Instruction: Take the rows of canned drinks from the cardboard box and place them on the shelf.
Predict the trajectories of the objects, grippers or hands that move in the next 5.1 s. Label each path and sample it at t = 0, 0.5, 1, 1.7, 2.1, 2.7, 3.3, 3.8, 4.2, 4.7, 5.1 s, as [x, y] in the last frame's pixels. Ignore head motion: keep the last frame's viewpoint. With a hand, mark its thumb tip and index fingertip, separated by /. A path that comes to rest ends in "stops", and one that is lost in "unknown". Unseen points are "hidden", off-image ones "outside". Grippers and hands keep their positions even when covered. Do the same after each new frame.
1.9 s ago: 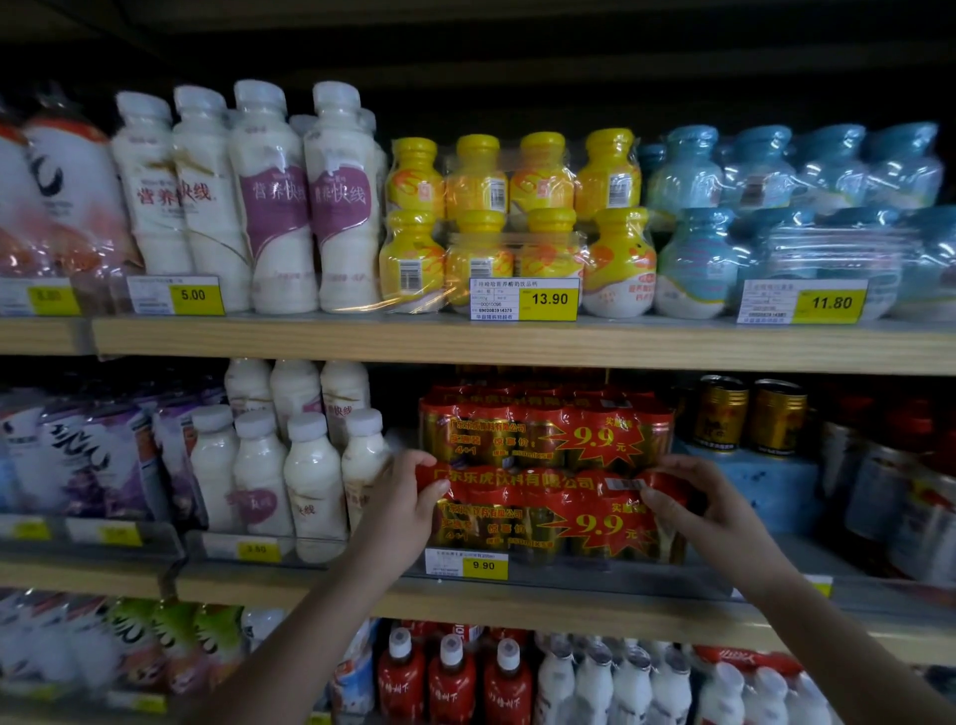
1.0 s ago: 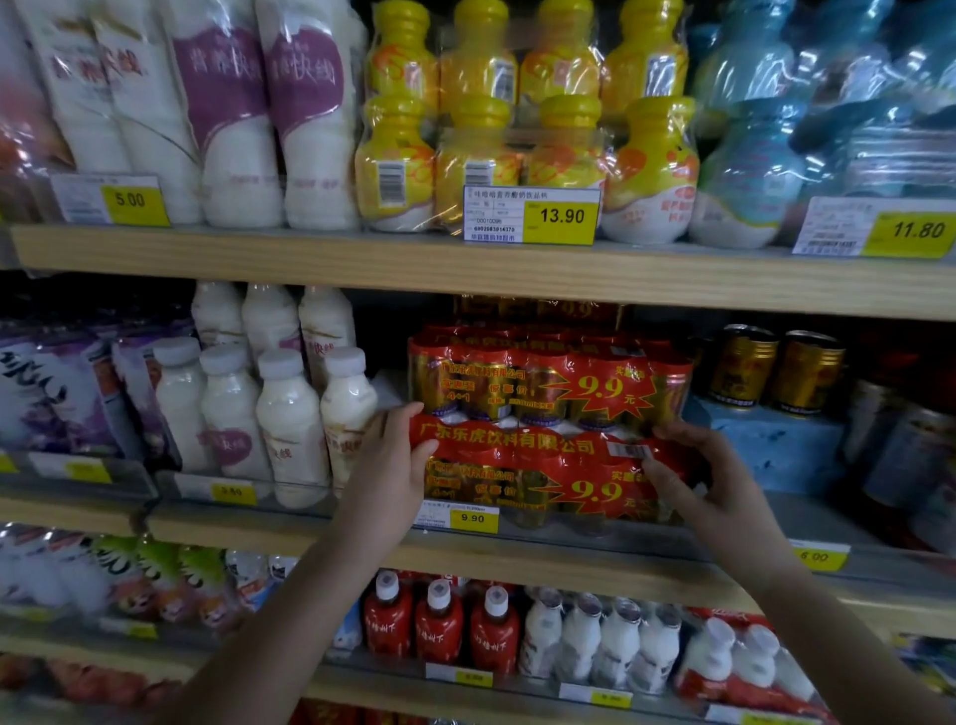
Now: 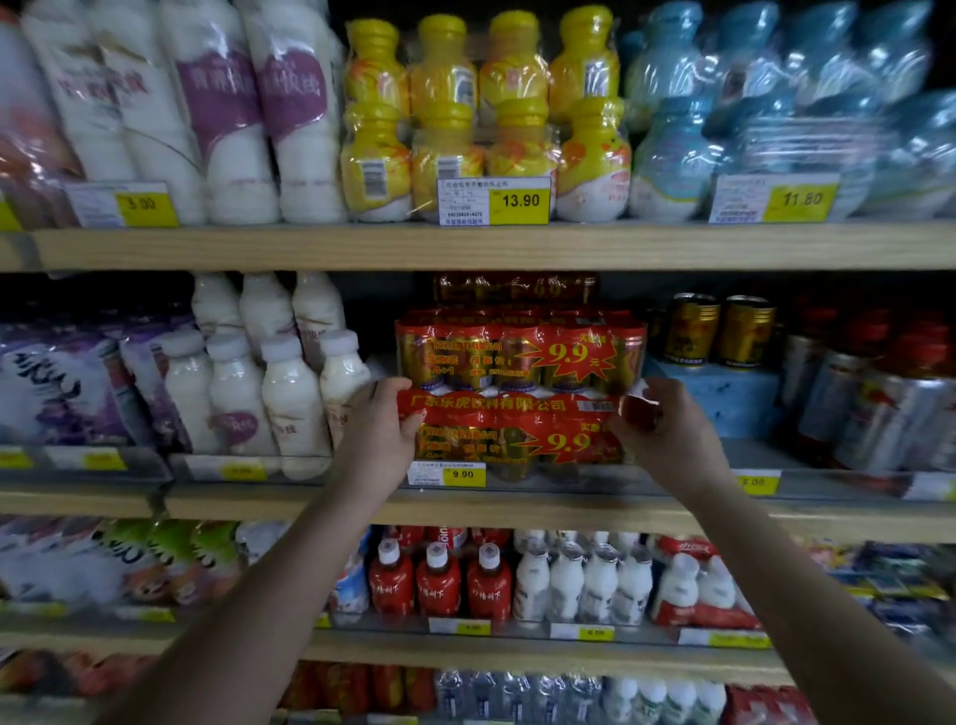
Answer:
red shrink-wrapped row of cans: hidden hidden outside outside outside outside outside outside outside outside [489, 639]
left hand: [422, 410]/[409, 379] [399, 547]/[393, 502] outside outside outside outside outside outside outside [318, 711]/[299, 622] [324, 606]/[311, 526]
right hand: [610, 417]/[639, 390] [565, 574]/[604, 524] outside outside outside outside outside outside outside outside/[658, 705] [679, 675]/[722, 592]

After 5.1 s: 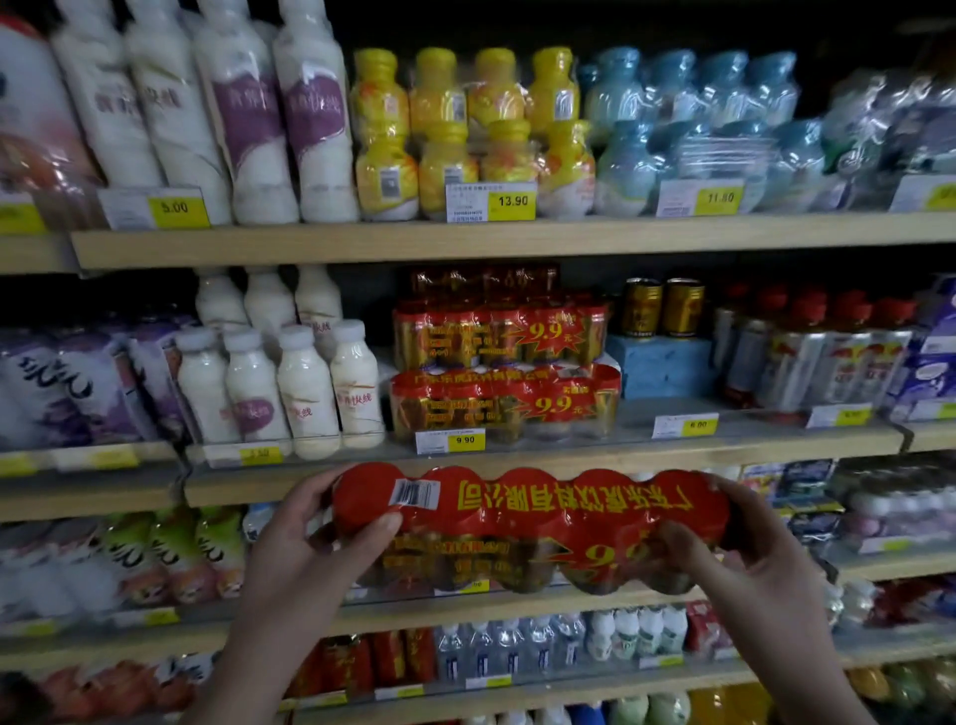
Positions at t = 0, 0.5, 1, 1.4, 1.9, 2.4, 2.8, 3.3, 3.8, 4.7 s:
red shrink-wrapped row of cans: [530, 526] [543, 451] [492, 389] [520, 357] [522, 334] [513, 338] [513, 342] [513, 340] [514, 338] [520, 335]
left hand: [398, 521]/[371, 468] [407, 431]/[384, 388] [379, 372]/[361, 343] [419, 328]/[387, 300] [432, 307]/[394, 286] [424, 317]/[388, 299] [423, 317]/[384, 299] [422, 316]/[383, 299] [422, 320]/[386, 302] [483, 321]/[455, 279]
right hand: [664, 538]/[687, 482] [676, 439]/[697, 410] [623, 372]/[648, 348] [628, 328]/[654, 310] [613, 311]/[636, 293] [597, 314]/[618, 297] [597, 315]/[618, 301] [598, 318]/[620, 303] [597, 321]/[617, 306] [648, 339]/[663, 322]

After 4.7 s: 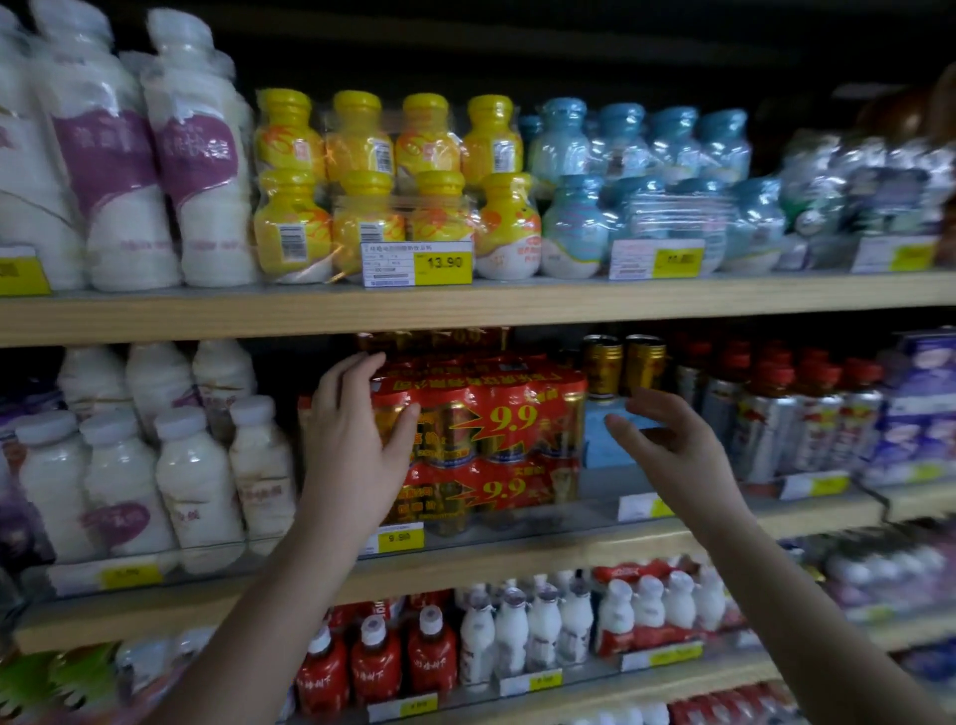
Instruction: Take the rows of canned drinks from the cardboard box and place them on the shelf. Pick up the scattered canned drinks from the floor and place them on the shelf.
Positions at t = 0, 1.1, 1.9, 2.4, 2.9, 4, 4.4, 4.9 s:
left hand: [417, 403]/[383, 352] outside outside outside outside outside outside outside

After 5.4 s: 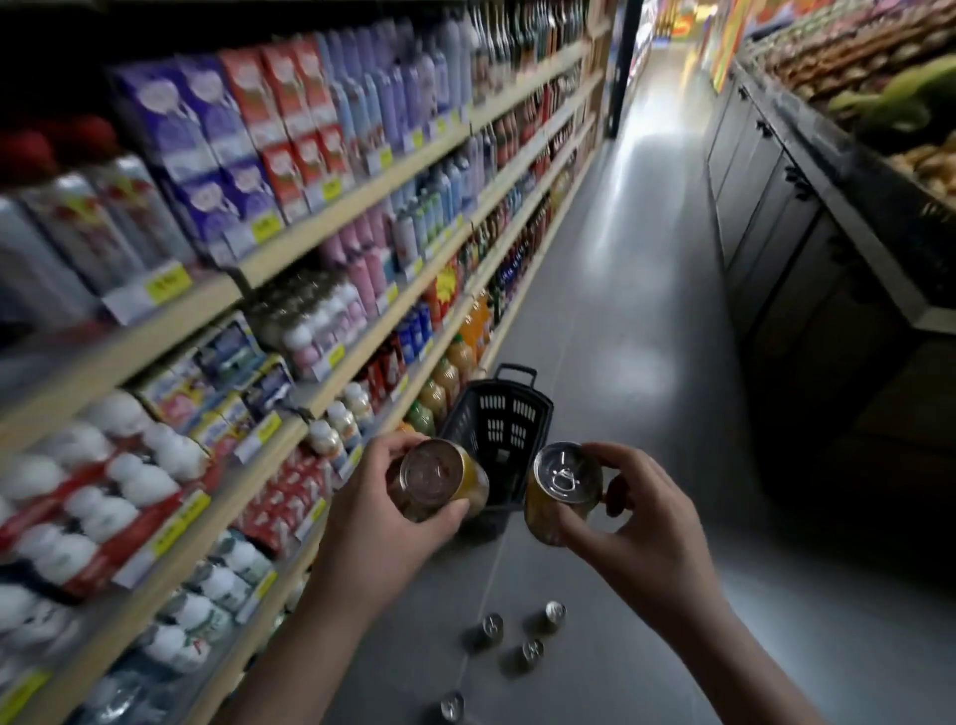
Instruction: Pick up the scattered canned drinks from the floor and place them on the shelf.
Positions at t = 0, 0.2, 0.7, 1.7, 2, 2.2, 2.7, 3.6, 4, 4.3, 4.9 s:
gold drink can: [442, 480] [407, 448] [194, 452] outside outside outside outside outside stops
gold drink can: [562, 492] [542, 451] [370, 406] outside outside outside outside outside outside stops
left hand: [468, 510]/[431, 442] [436, 476]/[395, 398] [209, 456]/[143, 373] outside outside outside outside outside outside [181, 363]/[161, 326] [475, 604]/[457, 571]
right hand: [555, 512]/[575, 455] [540, 474]/[558, 411] [366, 417]/[383, 337] outside outside outside outside outside outside [213, 367]/[239, 315] [583, 608]/[600, 563]

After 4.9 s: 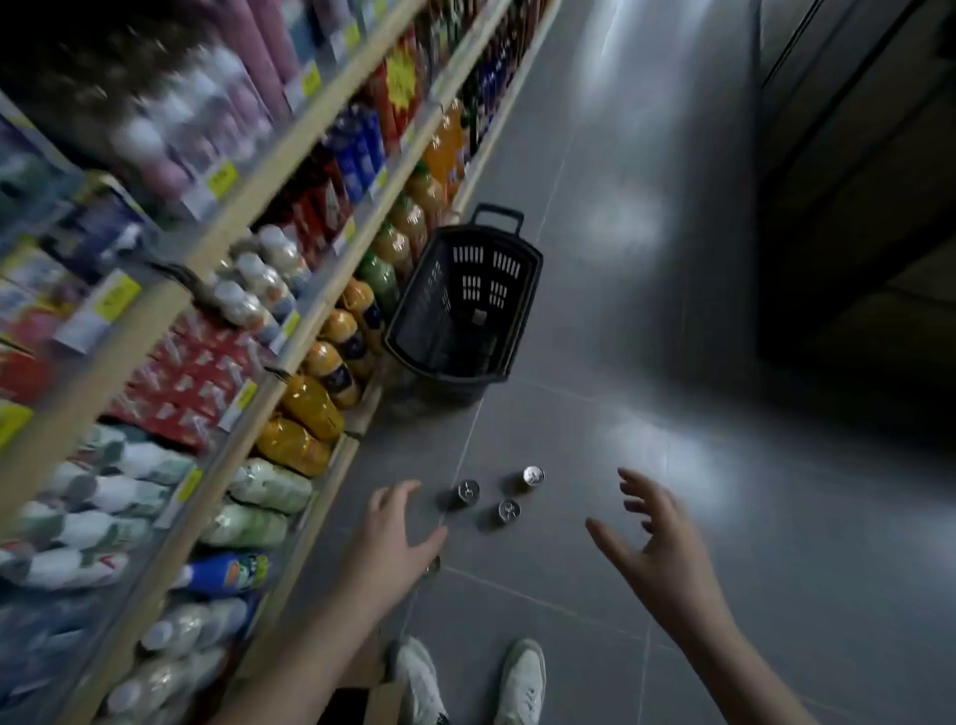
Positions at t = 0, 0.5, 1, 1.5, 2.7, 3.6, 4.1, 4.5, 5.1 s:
gold drink can: [433, 565] [433, 565] [436, 557] [435, 552] outside hidden hidden hidden hidden
gold drink can: [506, 513] [506, 513] [506, 513] [502, 515] [271, 217] hidden hidden hidden hidden
left hand: [444, 525]/[419, 482] [444, 574]/[422, 544] [446, 579]/[434, 544] [438, 567]/[437, 541] outside unknown
right hand: [586, 531]/[612, 474] [514, 531]/[533, 500] [499, 525]/[516, 495] [503, 526]/[507, 509] [249, 302]/[330, 179] unknown

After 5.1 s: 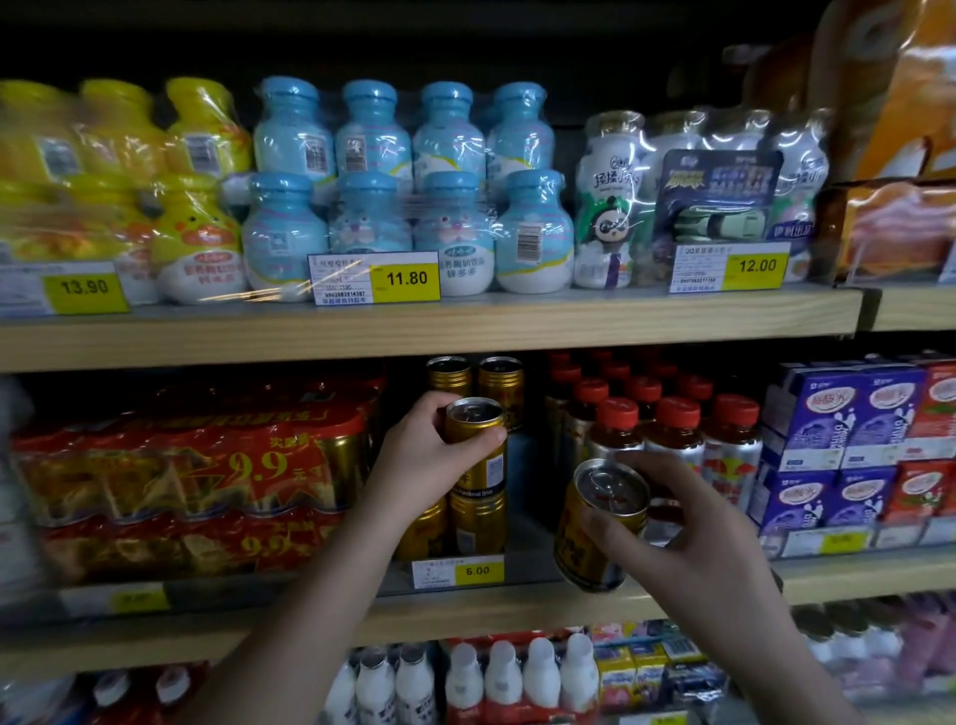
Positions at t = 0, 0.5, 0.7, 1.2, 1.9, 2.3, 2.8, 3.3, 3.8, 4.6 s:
gold drink can: [602, 523] [533, 494] [528, 496] [524, 502] [571, 570] hidden hidden hidden hidden hidden
left hand: [504, 431]/[468, 398] [458, 448]/[415, 401] [438, 463]/[401, 413] [454, 483]/[414, 419] outside outside outside outside outside outside
right hand: [588, 528]/[604, 470] [510, 491]/[543, 446] [512, 497]/[540, 472] [518, 496]/[544, 467] outside unknown

